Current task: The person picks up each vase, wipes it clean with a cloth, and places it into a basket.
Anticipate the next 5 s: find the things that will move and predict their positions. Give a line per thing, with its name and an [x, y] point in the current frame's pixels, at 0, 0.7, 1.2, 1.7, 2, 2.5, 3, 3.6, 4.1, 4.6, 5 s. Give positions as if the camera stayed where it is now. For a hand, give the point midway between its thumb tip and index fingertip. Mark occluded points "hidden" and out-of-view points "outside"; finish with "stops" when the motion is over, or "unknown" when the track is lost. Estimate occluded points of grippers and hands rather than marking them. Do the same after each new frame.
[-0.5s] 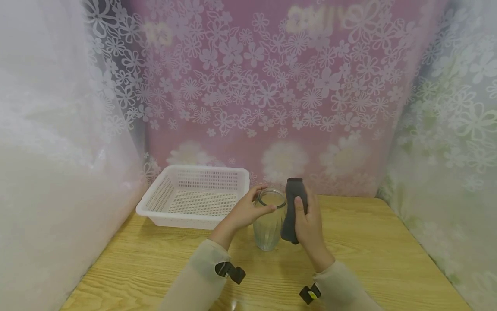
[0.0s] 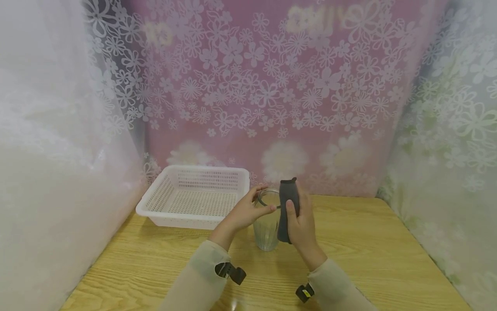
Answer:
dark gray cloth: [287, 211] [287, 212] [288, 213] [289, 215] [290, 217] [289, 222] [286, 229] [285, 234] [285, 237] [285, 239] [289, 238]
right hand: [296, 191] [297, 192] [298, 192] [298, 195] [298, 197] [300, 203] [297, 210] [296, 213] stops

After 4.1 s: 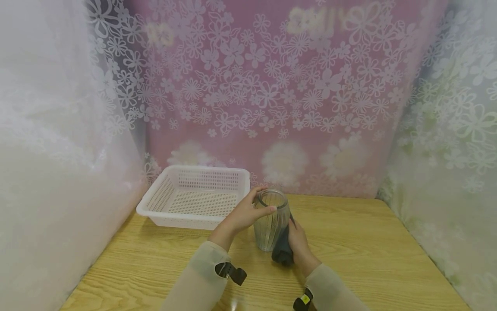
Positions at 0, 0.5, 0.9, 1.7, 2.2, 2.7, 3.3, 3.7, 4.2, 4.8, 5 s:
dark gray cloth: [285, 238] [286, 239] [289, 239] [300, 222] [298, 215] [292, 212] [285, 211] [284, 212] [287, 213] stops
right hand: [295, 217] [293, 217] [294, 215] [308, 201] [308, 194] [301, 188] [293, 190] [293, 191] [299, 192] stops

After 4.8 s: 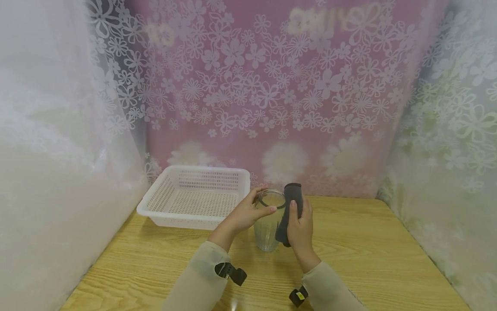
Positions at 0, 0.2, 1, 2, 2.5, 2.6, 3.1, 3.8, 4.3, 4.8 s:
dark gray cloth: [288, 215] [288, 216] [288, 220] [286, 230] [284, 236] [284, 237] [284, 239] [288, 239] [293, 230] [299, 224]
right hand: [300, 195] [300, 196] [301, 200] [299, 210] [296, 214] [295, 215] [293, 217] [293, 217] [298, 211] [306, 203]

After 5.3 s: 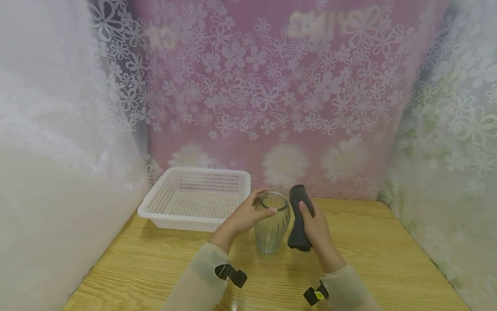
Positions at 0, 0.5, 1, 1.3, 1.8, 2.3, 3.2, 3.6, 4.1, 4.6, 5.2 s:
dark gray cloth: [300, 219] [295, 215] [289, 214] [286, 214] [284, 215] [287, 216] [289, 222] [288, 226] [287, 231] [286, 235] [285, 239]
right hand: [308, 198] [305, 193] [298, 194] [294, 195] [294, 195] [299, 196] [302, 202] [302, 206] [300, 212] [298, 215] [296, 218]

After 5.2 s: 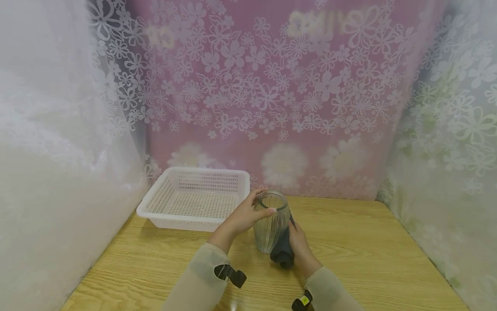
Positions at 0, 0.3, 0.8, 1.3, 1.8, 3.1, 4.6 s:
dark gray cloth: [284, 239] [284, 240] [288, 238] [295, 231] [299, 225] [303, 218] [291, 211]
right hand: [295, 218] [294, 218] [295, 218] [303, 211] [309, 204] [316, 195] [301, 191]

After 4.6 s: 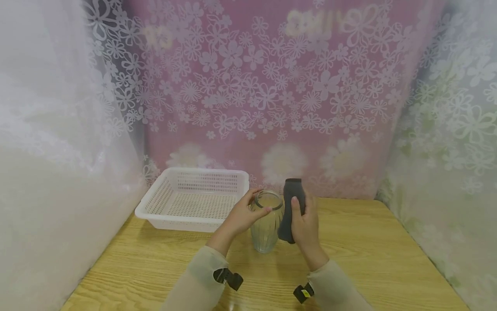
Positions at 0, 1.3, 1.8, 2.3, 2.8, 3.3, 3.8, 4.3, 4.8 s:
dark gray cloth: [290, 211] [281, 214] [284, 217] [284, 223] [282, 231] [280, 237] [280, 242] [282, 243] [288, 234]
right hand: [301, 191] [291, 196] [294, 199] [296, 204] [293, 212] [292, 216] [288, 219] [287, 218] [293, 213]

